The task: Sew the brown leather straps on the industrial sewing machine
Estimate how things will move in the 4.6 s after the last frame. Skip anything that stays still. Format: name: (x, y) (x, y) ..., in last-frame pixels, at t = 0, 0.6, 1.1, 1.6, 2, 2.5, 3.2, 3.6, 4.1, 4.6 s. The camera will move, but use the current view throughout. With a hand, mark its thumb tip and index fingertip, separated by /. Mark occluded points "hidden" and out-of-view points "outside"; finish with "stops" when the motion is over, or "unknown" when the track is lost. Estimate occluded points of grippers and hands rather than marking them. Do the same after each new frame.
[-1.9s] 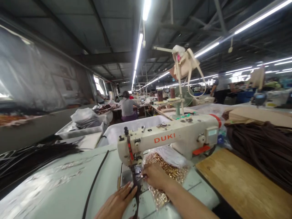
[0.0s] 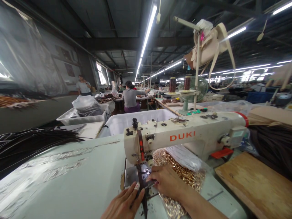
brown leather strap with gold clasp: (143, 195) (144, 196) (144, 197) (144, 197) (144, 197) (144, 196) (141, 182) (139, 171) (139, 170) (123, 157)
left hand: (131, 207)/(148, 192) outside/(149, 192) (137, 212)/(150, 192) (136, 211)/(148, 192) (132, 205)/(145, 192) (134, 208)/(143, 192) (141, 187)/(143, 188) (137, 172)/(139, 174) (137, 171)/(138, 172) (132, 181)/(138, 169)

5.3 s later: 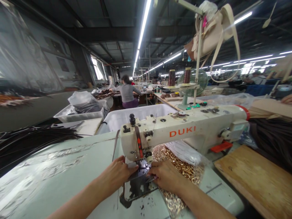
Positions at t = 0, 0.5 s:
left hand: (126, 171)/(138, 167) (128, 194)/(141, 168)

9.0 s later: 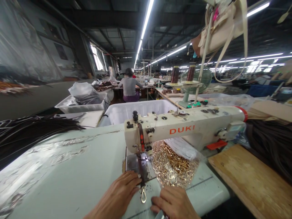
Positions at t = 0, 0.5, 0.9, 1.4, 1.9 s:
brown leather strap with gold clasp: (141, 172) (139, 161) (139, 158) (122, 152) (120, 207)
metal thread snips: (159, 215) (162, 207) (165, 201) (168, 194) (136, 205)
left hand: (139, 188)/(145, 181) (137, 164)/(141, 164) (136, 158)/(138, 158) (126, 173)/(132, 172) outside

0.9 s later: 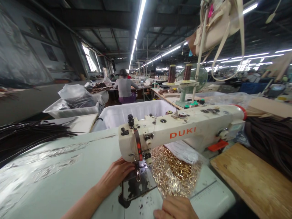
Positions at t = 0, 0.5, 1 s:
brown leather strap with gold clasp: (137, 165) (118, 161) outside
metal thread snips: outside (172, 210) outside
left hand: (133, 167)/(136, 166) (123, 185)/(129, 183) outside

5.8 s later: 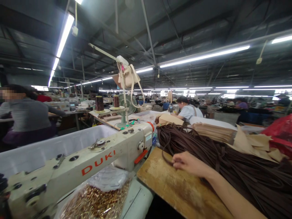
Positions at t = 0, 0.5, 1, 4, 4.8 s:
brown leather strap: (168, 161) (116, 200) outside outside hidden

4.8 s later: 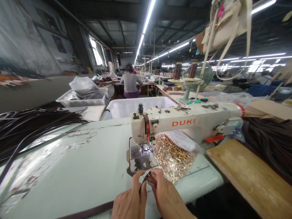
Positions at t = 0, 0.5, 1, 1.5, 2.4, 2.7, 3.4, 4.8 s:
brown leather strap: (94, 211) (63, 215) (67, 213) (74, 215) (83, 170) (45, 184) (92, 157) (98, 133)
gold metal clasp: (149, 174) (145, 181) (144, 180) (147, 184) hidden hidden hidden hidden
left hand: (141, 185)/(144, 174) (143, 188)/(145, 172) (140, 187)/(142, 188) (141, 187)/(142, 192) (140, 162)/(140, 164) (139, 160)/(139, 162) (137, 165)/(143, 163) (140, 152)/(143, 150)
right hand: (154, 185)/(147, 174) (149, 185)/(147, 186) (148, 183)/(143, 182) (144, 189)/(146, 189) (145, 163)/(148, 165) (147, 162)/(144, 162) (147, 160)/(145, 163) (149, 155)/(147, 156)

